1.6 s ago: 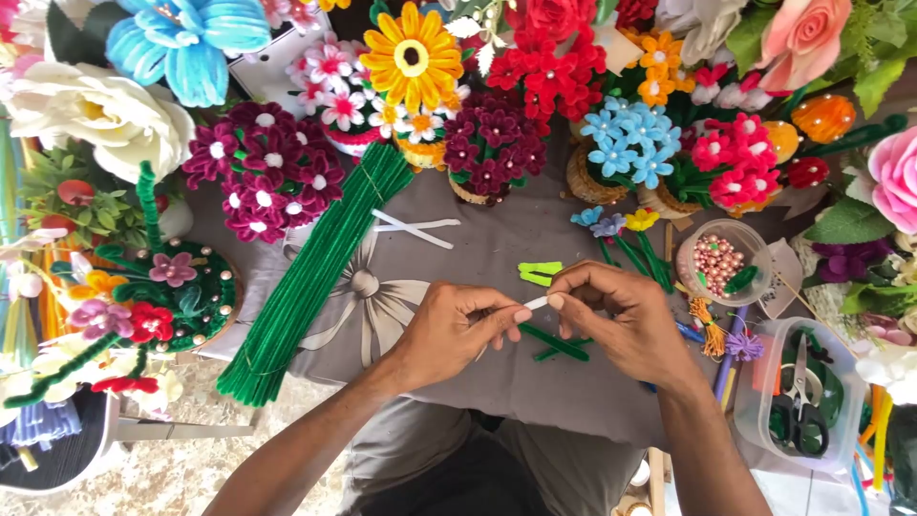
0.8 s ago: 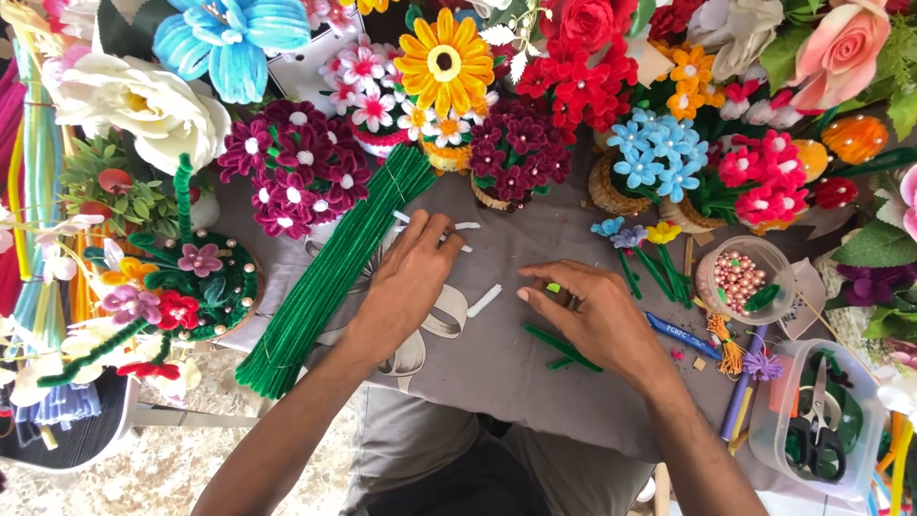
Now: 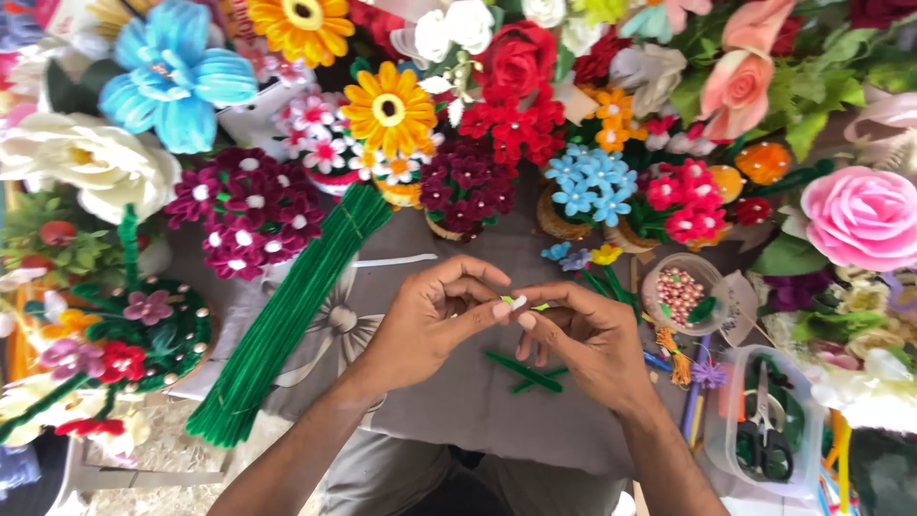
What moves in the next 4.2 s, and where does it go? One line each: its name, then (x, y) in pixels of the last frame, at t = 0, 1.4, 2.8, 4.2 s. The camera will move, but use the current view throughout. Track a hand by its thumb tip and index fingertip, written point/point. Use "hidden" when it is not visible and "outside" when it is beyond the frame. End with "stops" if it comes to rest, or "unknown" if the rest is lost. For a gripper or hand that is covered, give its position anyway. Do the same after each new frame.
white pipe cleaner: (512, 302) (515, 329) (551, 353) (546, 316)
left hand: (510, 314)/(512, 286) (535, 339)/(526, 342) (547, 352)/(548, 358) (533, 316)/(538, 324)
right hand: (528, 321)/(516, 301) (549, 335)/(541, 340) (551, 363)/(558, 358) (555, 331)/(548, 316)

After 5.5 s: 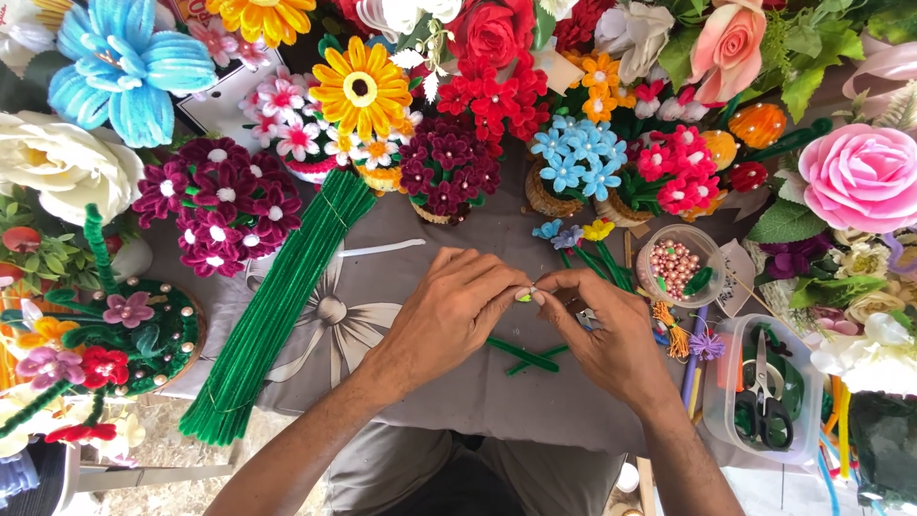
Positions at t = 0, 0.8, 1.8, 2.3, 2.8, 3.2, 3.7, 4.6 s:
white pipe cleaner: (521, 294) (505, 286) (499, 314) (516, 297) (517, 296) (517, 290) stops
left hand: (521, 288)/(523, 299) (481, 254)/(504, 254) (513, 304)/(518, 293) (514, 311)/(522, 293) (513, 310)/(521, 290) (514, 302)/(522, 284) stops
right hand: (541, 298)/(538, 284) (553, 308)/(549, 308) (531, 306)/(523, 299) (532, 305)/(527, 296) (532, 303)/(528, 296) (531, 297)/(528, 293) (545, 297)/(540, 283) (538, 303)/(527, 288)

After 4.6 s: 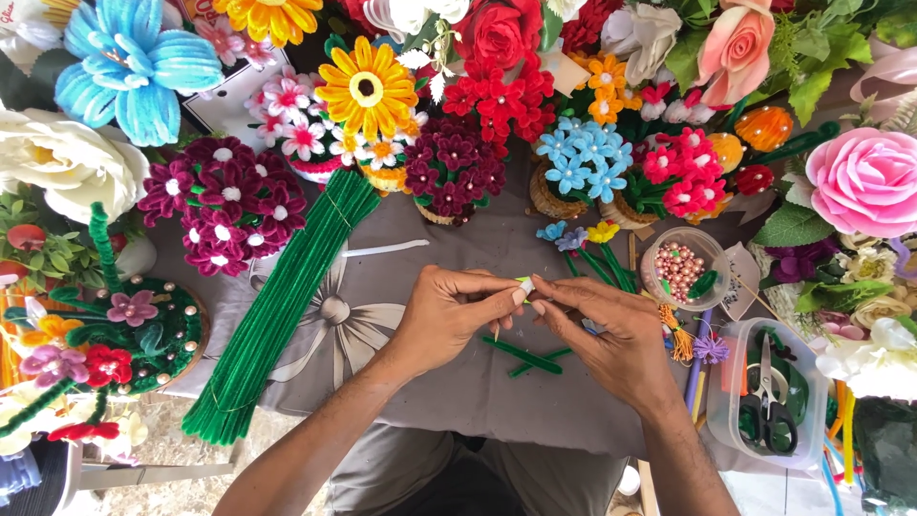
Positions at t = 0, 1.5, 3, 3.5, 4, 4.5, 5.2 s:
white pipe cleaner: (524, 288) (520, 309) (430, 340) hidden hidden hidden hidden
white pipe cleaner: (385, 248) (385, 248) (402, 252) (465, 283) (507, 295) (515, 297) (514, 306)
left hand: (520, 299)/(526, 282) (513, 330)/(523, 304) (405, 260)/(403, 256) (455, 296)/(464, 294) (499, 302)/(505, 300) (506, 307)/(508, 302) (504, 312)/(508, 309)
right hand: (542, 304)/(531, 289) (540, 303)/(536, 308) (483, 306)/(467, 293) (496, 297)/(487, 280) (521, 297)/(516, 294) (525, 298)/(521, 297) (533, 320)/(525, 307)

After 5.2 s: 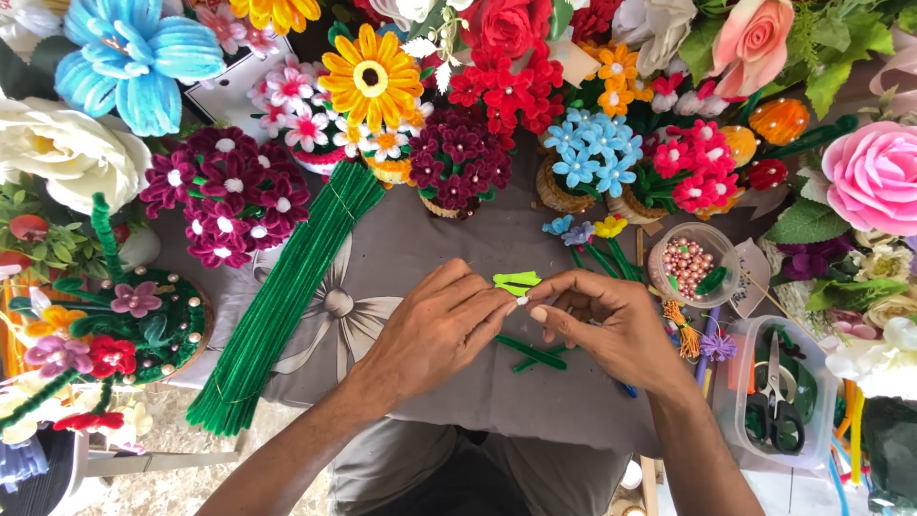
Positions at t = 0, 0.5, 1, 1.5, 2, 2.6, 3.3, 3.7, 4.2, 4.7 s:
white pipe cleaner: (520, 301) (528, 312) (528, 303) (532, 302) (530, 306) (514, 280) (519, 289) (519, 306) (534, 294) (556, 259)
left hand: (509, 306)/(514, 304) (521, 315)/(528, 309) (516, 309)/(527, 304) (520, 305)/(526, 302) (519, 311)/(527, 306) (483, 272)/(499, 258) (506, 247)/(517, 242) (537, 280)/(544, 278) (548, 292)/(550, 279) (555, 272)/(557, 256)
right hand: (539, 315)/(530, 302) (542, 316)/(534, 316) (542, 308)/(536, 310) (541, 305)/(534, 308) (539, 307)/(536, 311) (566, 291)/(560, 296) (563, 297)/(559, 302) (558, 295)/(548, 298) (562, 280)/(552, 279) (566, 266)/(558, 267)

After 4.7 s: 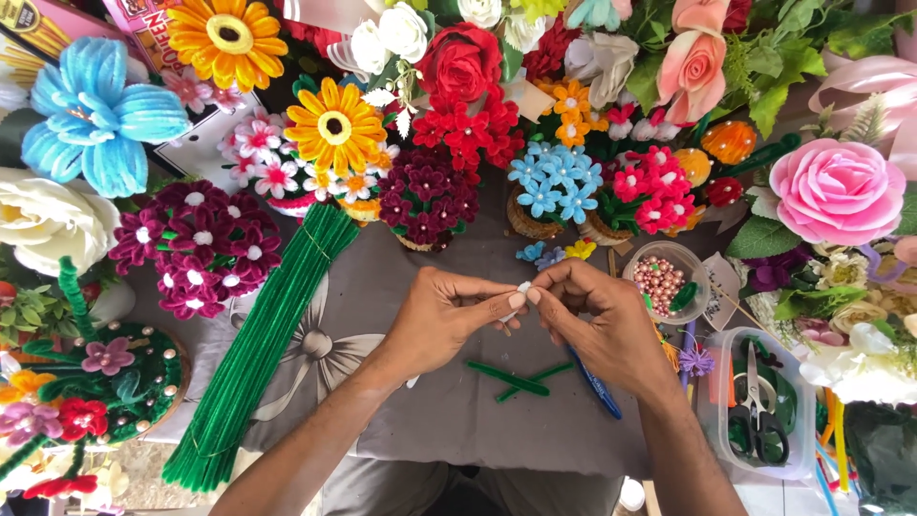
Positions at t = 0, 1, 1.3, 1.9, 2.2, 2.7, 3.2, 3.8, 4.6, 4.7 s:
white pipe cleaner: (523, 290) (508, 311) (493, 323) (481, 325) (482, 328) (484, 329) (482, 333) (482, 294) (490, 295) (490, 296)
left hand: (525, 301)/(526, 285) (521, 290)/(529, 283) (506, 301)/(515, 302) (499, 305)/(504, 313) (502, 309)/(508, 313) (504, 311)/(511, 310) (505, 315)/(506, 321) (496, 269)/(500, 260) stops
right hand: (536, 295)/(528, 296) (529, 277)/(520, 271) (519, 292)/(513, 289) (522, 305)/(512, 299) (521, 300)/(514, 301) (520, 304)/(512, 302) (521, 310)/(513, 312) (520, 308)/(515, 295) (516, 297)/(510, 289) (515, 300)/(513, 290)

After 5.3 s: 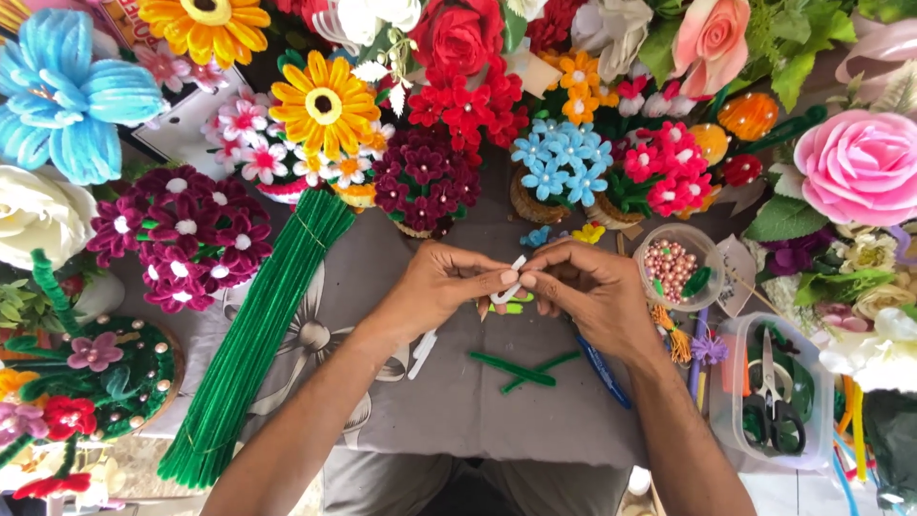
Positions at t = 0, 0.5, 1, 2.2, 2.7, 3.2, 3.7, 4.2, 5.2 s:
white pipe cleaner: (506, 291) (511, 287) (513, 282) (510, 296) (507, 306) (507, 306) (523, 273) (525, 270) (528, 267)
left hand: (513, 280)/(519, 267) (516, 290)/(520, 276) (516, 286)/(521, 271) (520, 298)/(524, 284) (519, 308)/(526, 300) (518, 306)/(528, 297) (522, 288)/(528, 274) stops
right hand: (526, 277)/(527, 275) (527, 278)/(530, 275) (528, 276)/(529, 269) (533, 285)/(527, 280) (527, 296)/(521, 292) (526, 291)/(526, 292) (536, 263)/(532, 267) (542, 259)/(541, 261) (548, 257)/(546, 253)

